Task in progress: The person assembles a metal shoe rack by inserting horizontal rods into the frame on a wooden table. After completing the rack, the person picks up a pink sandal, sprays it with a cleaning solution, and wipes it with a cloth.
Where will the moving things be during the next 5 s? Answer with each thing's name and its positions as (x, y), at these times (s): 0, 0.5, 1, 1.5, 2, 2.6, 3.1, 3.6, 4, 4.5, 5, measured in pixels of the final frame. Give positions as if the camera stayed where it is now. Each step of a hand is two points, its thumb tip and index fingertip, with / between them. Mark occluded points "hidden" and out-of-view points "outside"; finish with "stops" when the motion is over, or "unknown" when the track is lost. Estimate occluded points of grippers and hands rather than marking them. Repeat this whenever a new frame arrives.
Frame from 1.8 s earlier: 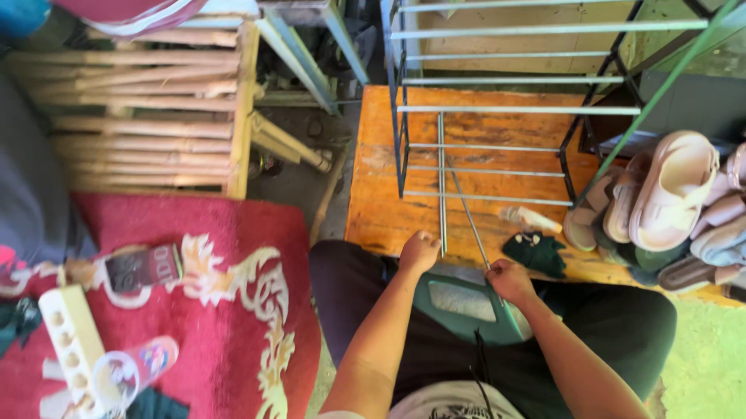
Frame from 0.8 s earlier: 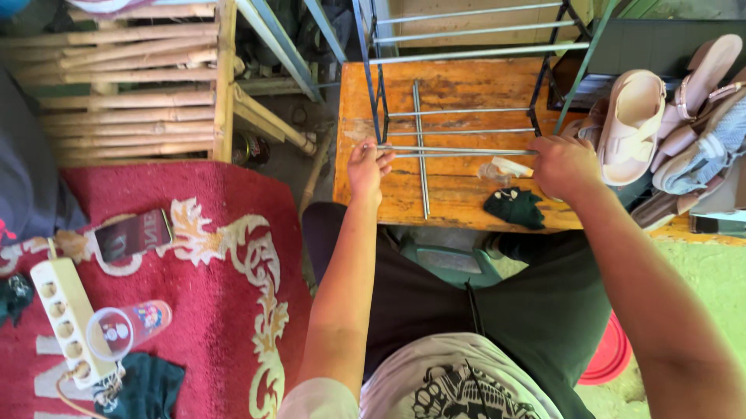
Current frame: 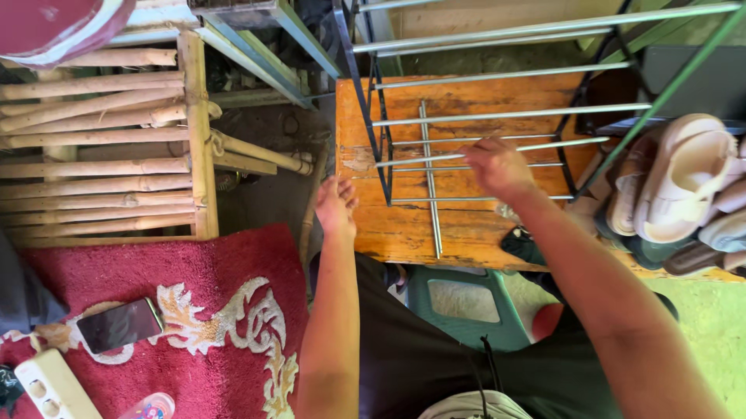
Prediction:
silver metal rod: (492, 151) (502, 139) (500, 131) (501, 129) (498, 130) (497, 128) (493, 132) (499, 130) (497, 132) (487, 141) (487, 141)
left hand: (334, 179)/(337, 176) (380, 146)/(382, 144) (379, 139)/(380, 139) (378, 138)/(379, 139) (377, 139)/(379, 140) (376, 138)/(379, 140) (359, 146)/(359, 141) (489, 175)/(486, 173) (565, 148)/(572, 136) (559, 143)/(574, 132) (561, 146)/(572, 138)
right hand: (470, 162)/(461, 155) (476, 144)/(472, 139) (474, 142)/(463, 134) (474, 139)/(463, 132) (476, 140)/(462, 133) (474, 141)/(460, 133) (475, 140)/(473, 119) (596, 191)/(594, 193) (632, 144)/(628, 139) (603, 147)/(598, 142) (594, 148)/(590, 142)

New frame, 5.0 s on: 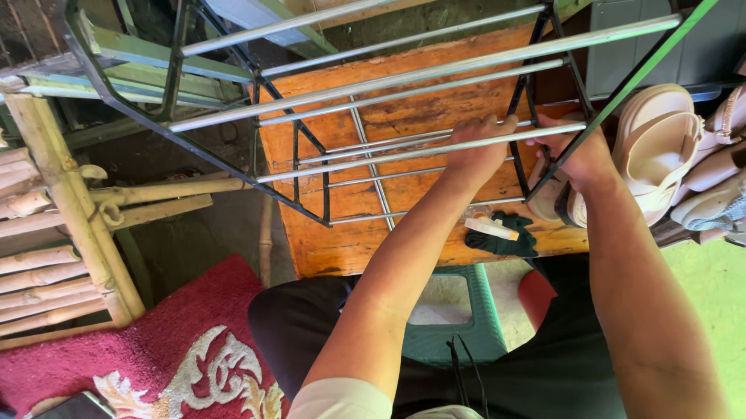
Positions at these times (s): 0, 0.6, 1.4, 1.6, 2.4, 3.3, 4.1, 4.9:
silver metal rod: (374, 165) (374, 165) (374, 165) (374, 165) (371, 166) (407, 242) (401, 281) (421, 214)
left hand: (500, 133)/(512, 121) (464, 150)/(479, 122) (376, 241)/(373, 241) (377, 241)/(375, 240) (389, 218)/(382, 209) (397, 238)/(388, 229) (302, 233)/(293, 227) (303, 206)/(292, 190)
right hand: (537, 130)/(532, 122) (574, 150)/(568, 134) (400, 243)/(401, 239) (396, 241)/(400, 238) (389, 218)/(399, 218) (452, 280)/(456, 272) (496, 303)/(481, 287) (412, 209)/(403, 206)

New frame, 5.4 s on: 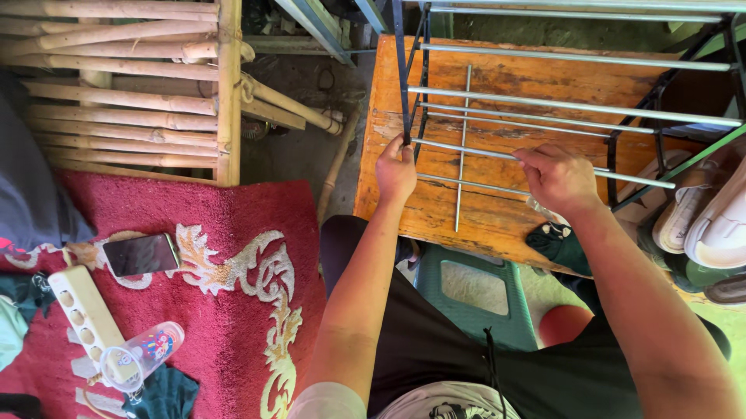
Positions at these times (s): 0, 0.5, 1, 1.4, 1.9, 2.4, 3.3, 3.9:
left hand: (409, 147)/(404, 134) (409, 145)/(404, 133) (435, 150)/(411, 137) (550, 176)/(556, 149) (546, 170)/(571, 158) (535, 169)/(566, 157) stops
right hand: (525, 163)/(517, 159) (520, 162)/(511, 158) (527, 160)/(527, 149) (666, 178)/(686, 164) (662, 179)/(657, 162) (666, 181)/(662, 167) (666, 174)/(659, 163) (661, 173)/(654, 163)

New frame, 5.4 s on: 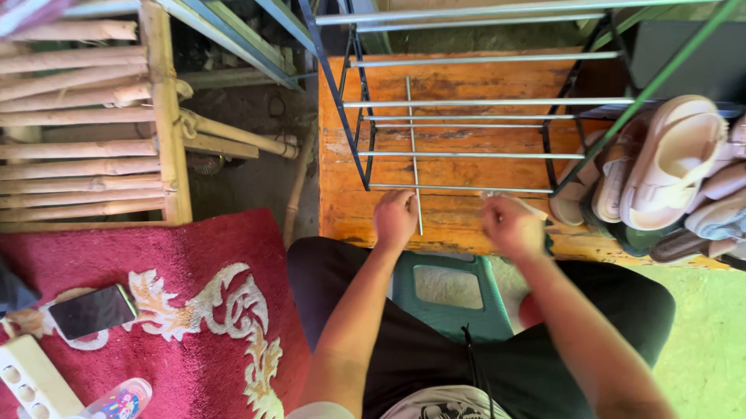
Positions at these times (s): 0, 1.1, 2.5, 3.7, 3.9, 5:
silver metal rod: (414, 155) (424, 184) (516, 134) (491, 102) (478, 100) (476, 94)
left hand: (414, 194)/(414, 194) (418, 207)/(413, 199) (397, 141)/(389, 131) (356, 110)/(355, 86) (360, 103)/(356, 84) (355, 98)/(356, 81)
right hand: (489, 203)/(490, 203) (430, 236)/(441, 235) (491, 140)/(483, 128) (459, 111)/(456, 100) (458, 106)/(453, 99) (457, 95)/(452, 94)

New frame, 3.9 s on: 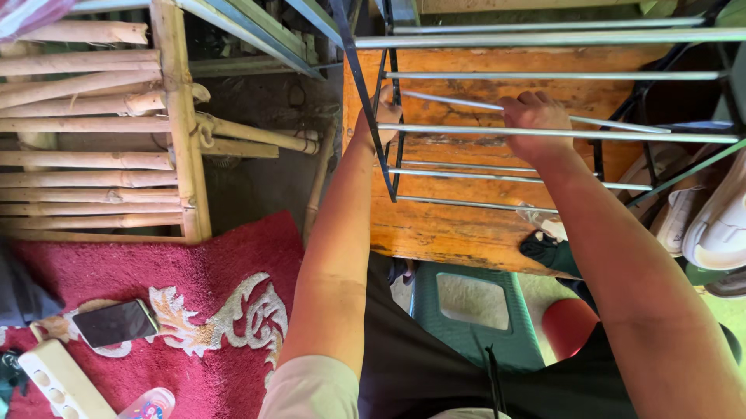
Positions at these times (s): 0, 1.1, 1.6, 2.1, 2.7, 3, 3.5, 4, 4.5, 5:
silver metal rod: (534, 112) (531, 104) (520, 96) (556, 86) (524, 91) (518, 86) (507, 79) hidden hidden hidden
left hand: (395, 106)/(391, 84) (390, 101)/(392, 82) (397, 107)/(397, 94) (418, 171)/(408, 171) (589, 102)/(599, 84) (584, 83)/(583, 75) (574, 77)/(583, 69) (567, 80)/(572, 73) (555, 85)/(563, 77) (559, 75)/(564, 72)
right hand: (508, 116)/(503, 107) (507, 103)/(501, 101) (497, 97)/(499, 98) (682, 188)/(685, 186) (649, 118)/(649, 105) (650, 109)/(648, 92) (652, 103)/(643, 104) (648, 103)/(635, 100) (645, 102)/(634, 96) (641, 101)/(627, 97)

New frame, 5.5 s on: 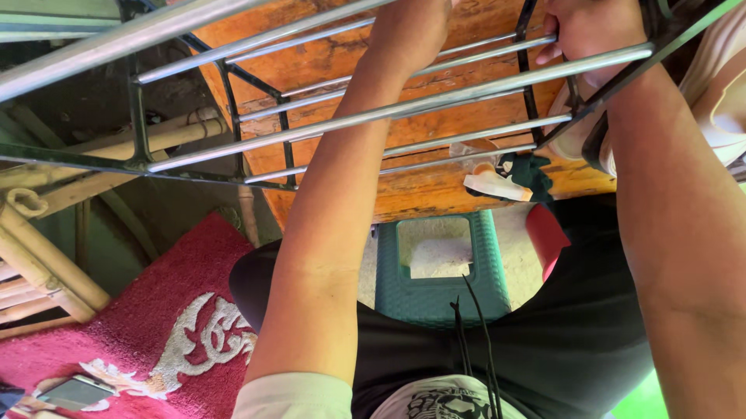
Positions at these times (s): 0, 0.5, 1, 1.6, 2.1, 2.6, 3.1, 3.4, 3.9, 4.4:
silver metal rod: hidden hidden hidden hidden hidden hidden (375, 37) (382, 93) stops
black-framed metal shoe rack: (396, 52) (396, 52) (396, 52) (396, 52) (396, 52) (396, 52) (396, 52) (394, 90) (402, 153) (406, 157)
right hand: (551, 4)/(545, 9) (545, 8)/(540, 18) (547, 8)/(539, 17) (548, 9)/(541, 19) (548, 9)/(542, 21) (553, 6)/(544, 18) (546, 19)/(535, 31) outside/(599, 7) outside (735, 21)/(731, 23)

